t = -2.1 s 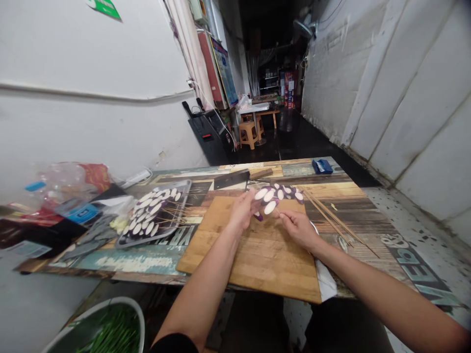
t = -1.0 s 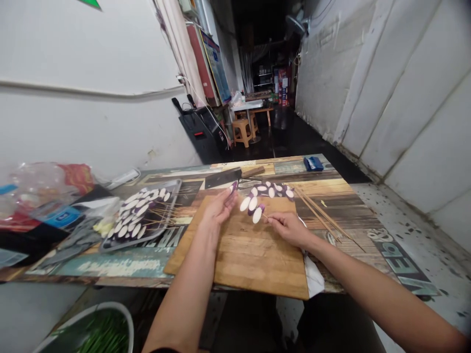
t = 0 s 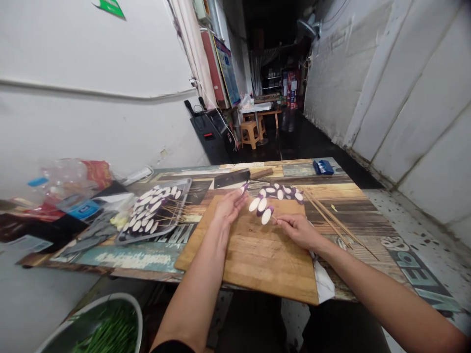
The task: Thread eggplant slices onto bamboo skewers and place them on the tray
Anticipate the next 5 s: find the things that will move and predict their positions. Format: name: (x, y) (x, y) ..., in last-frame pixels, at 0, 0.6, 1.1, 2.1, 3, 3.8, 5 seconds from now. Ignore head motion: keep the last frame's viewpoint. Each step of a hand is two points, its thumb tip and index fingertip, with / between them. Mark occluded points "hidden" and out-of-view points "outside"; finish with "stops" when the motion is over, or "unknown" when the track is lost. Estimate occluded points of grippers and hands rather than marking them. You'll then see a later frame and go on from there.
bamboo skewer with eggplant slices: (264, 211) (266, 210) (268, 204) (264, 211) (265, 211) (265, 211) (273, 200)
left hand: (242, 191)/(241, 189) (247, 192)/(247, 191) (244, 193)/(242, 186) (238, 189)/(237, 186) (240, 189)/(241, 189) (243, 190)/(243, 190) (247, 184)/(252, 185)
right hand: (278, 222)/(273, 226) (280, 222)/(274, 228) (281, 217)/(275, 220) (279, 221)/(273, 226) (279, 222)/(272, 227) (279, 221)/(273, 229) (285, 218)/(277, 212)

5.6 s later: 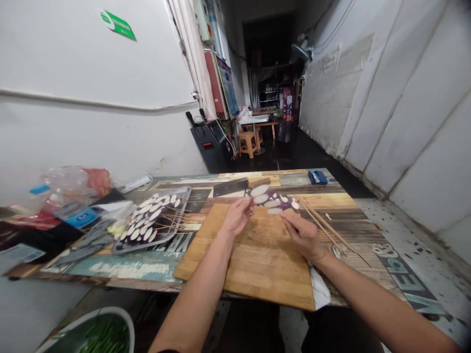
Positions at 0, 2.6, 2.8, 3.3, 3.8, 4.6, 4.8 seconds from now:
bamboo skewer with eggplant slices: (273, 206) (131, 234) (133, 233) stops
eggplant slice: hidden hidden (249, 214) (249, 214) (249, 214) (261, 207) (254, 205)
left hand: (250, 198)/(252, 198) (228, 256)/(226, 256) (229, 256)/(227, 254) (222, 257)/(223, 257) (230, 246)/(231, 241) (267, 212)/(264, 205) (260, 205)/(257, 197)
right hand: (286, 221)/(279, 216) (155, 232)/(165, 231) (147, 229)/(159, 227) (218, 216)/(223, 209) (325, 230)/(332, 234) (331, 227)/(333, 225) (329, 225)/(332, 226)

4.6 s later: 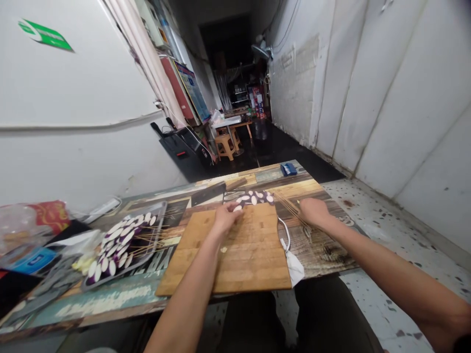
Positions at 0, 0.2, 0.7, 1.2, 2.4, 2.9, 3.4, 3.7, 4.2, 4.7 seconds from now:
bamboo skewer: (293, 207) (295, 211) (295, 208) (245, 220) (251, 223) stops
eggplant slice: (238, 208) (231, 207) (229, 205) (222, 201) (227, 203) (227, 203) (226, 203) (226, 203) (228, 204) (234, 206)
left hand: (243, 211)/(241, 205) (236, 205)/(233, 199) (232, 207)/(230, 201) (220, 201)/(219, 201) (224, 201)/(226, 201) (224, 201)/(226, 201) (223, 201)/(225, 201) (224, 201)/(224, 202) (227, 202)/(227, 202) (233, 203)/(233, 204)
right hand: (302, 213)/(304, 210) (300, 211)/(303, 211) (293, 205)/(298, 208) (243, 223)/(239, 217) (246, 223)/(240, 218) stops

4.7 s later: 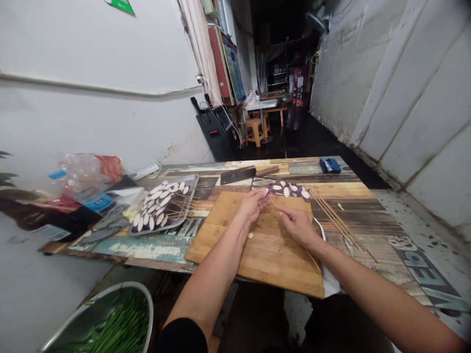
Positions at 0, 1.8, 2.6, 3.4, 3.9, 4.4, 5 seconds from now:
bamboo skewer: (284, 217) (295, 200) (281, 214) stops
eggplant slice: (266, 194) (289, 194) (275, 209) stops
eggplant slice: hidden (273, 182) (253, 185) (252, 181) stops
left hand: (266, 191)/(265, 191) (271, 182)/(269, 180) (256, 186)/(254, 179) (252, 182)/(253, 181) stops
right hand: (281, 214)/(274, 208) (295, 201)/(288, 203) (281, 213)/(276, 217) stops

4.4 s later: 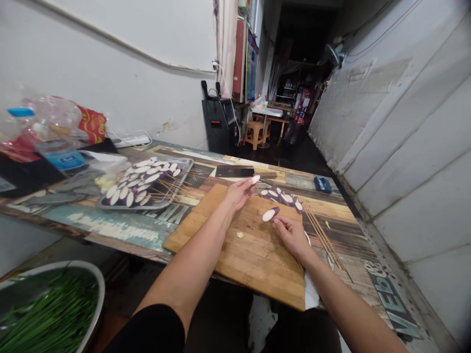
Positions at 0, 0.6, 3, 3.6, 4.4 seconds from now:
bamboo skewer: (274, 221) (274, 220) (298, 207) (274, 218) (274, 218)
eggplant slice: (270, 214) (270, 213) (297, 200) (270, 214) (271, 214)
eggplant slice: (255, 179) (255, 179) (303, 194) (269, 204) (270, 204)
eggplant slice: hidden hidden (263, 190) (253, 184) (255, 182)
left hand: (253, 181)/(253, 179) (252, 181)/(252, 181) (267, 191)/(264, 187) (251, 184)/(251, 184) (253, 182)/(253, 183)
right hand: (275, 220)/(268, 220) (275, 220)/(268, 220) (300, 207)/(291, 207) (276, 219)/(269, 224) (277, 219)/(275, 230)

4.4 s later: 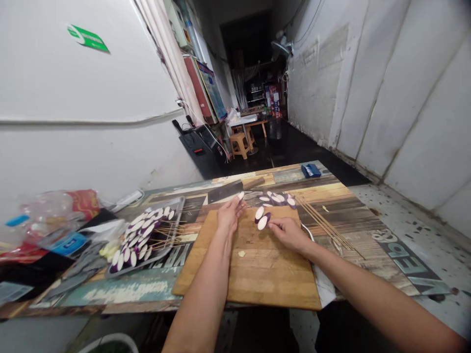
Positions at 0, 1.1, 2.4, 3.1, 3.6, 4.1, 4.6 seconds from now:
bamboo skewer: (267, 225) (268, 222) (287, 205) (266, 222) (269, 219) (266, 225) (277, 221)
eggplant slice: (263, 222) (264, 220) (283, 200) (263, 220) (265, 215) (261, 221) (271, 220)
eggplant slice: (259, 213) (261, 212) (286, 193) (259, 210) (263, 206) (257, 213) (264, 214)
eggplant slice: (241, 196) (246, 198) (282, 188) (254, 206) (259, 201) (252, 207) (245, 217)
eggplant slice: hidden hidden (264, 198) (240, 198) (243, 207) (241, 205) (238, 204)
left hand: (239, 198)/(240, 197) (247, 200)/(247, 199) (265, 202)/(265, 197) (241, 199)/(241, 198) (246, 208)/(244, 206) (256, 209)/(255, 208) (240, 201)/(238, 203)
right hand: (270, 225)/(272, 235) (271, 223)/(278, 232) (289, 206)/(281, 208) (270, 224)/(265, 230) (271, 220)/(266, 224) (268, 225)/(263, 230) (279, 222)/(275, 226)

